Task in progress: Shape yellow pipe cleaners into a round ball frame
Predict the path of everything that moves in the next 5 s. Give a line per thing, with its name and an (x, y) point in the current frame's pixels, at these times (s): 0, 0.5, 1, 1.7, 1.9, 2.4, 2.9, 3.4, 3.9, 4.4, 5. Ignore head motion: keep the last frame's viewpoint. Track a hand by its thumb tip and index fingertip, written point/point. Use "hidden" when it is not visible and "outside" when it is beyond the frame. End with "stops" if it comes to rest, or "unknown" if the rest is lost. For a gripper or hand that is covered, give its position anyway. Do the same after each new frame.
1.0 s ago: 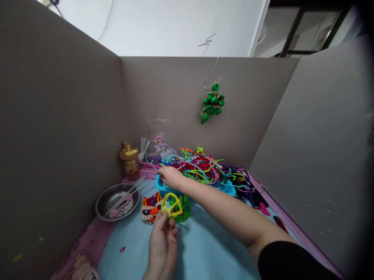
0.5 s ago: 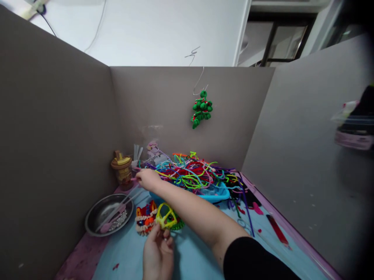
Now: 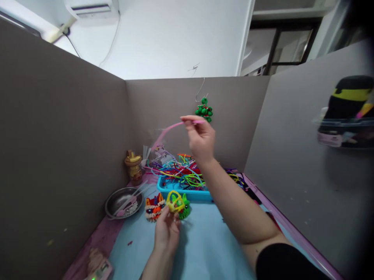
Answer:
yellow pipe cleaner ball frame: (175, 201) (173, 228) (190, 244) (194, 255) (191, 248) (189, 249) (194, 250) (190, 248) stops
pink pipe cleaner: (165, 131) (237, 248) (261, 278) outside outside outside outside outside outside outside outside
left hand: (170, 207)/(169, 205) (179, 246)/(171, 232) (191, 254)/(182, 235) (190, 256)/(186, 236) (187, 253)/(181, 229) (187, 252)/(173, 224) (187, 254)/(178, 234) (186, 247)/(179, 239) (190, 251)/(183, 239) (192, 253)/(184, 241) (192, 253)/(186, 236)
right hand: (188, 124)/(181, 120) (199, 240)/(188, 236) (206, 247)/(193, 240) (203, 257)/(195, 257) (201, 257)/(193, 257) (203, 253)/(197, 254) (203, 245)/(199, 248) (201, 250)/(192, 247) (200, 251)/(196, 251) stops

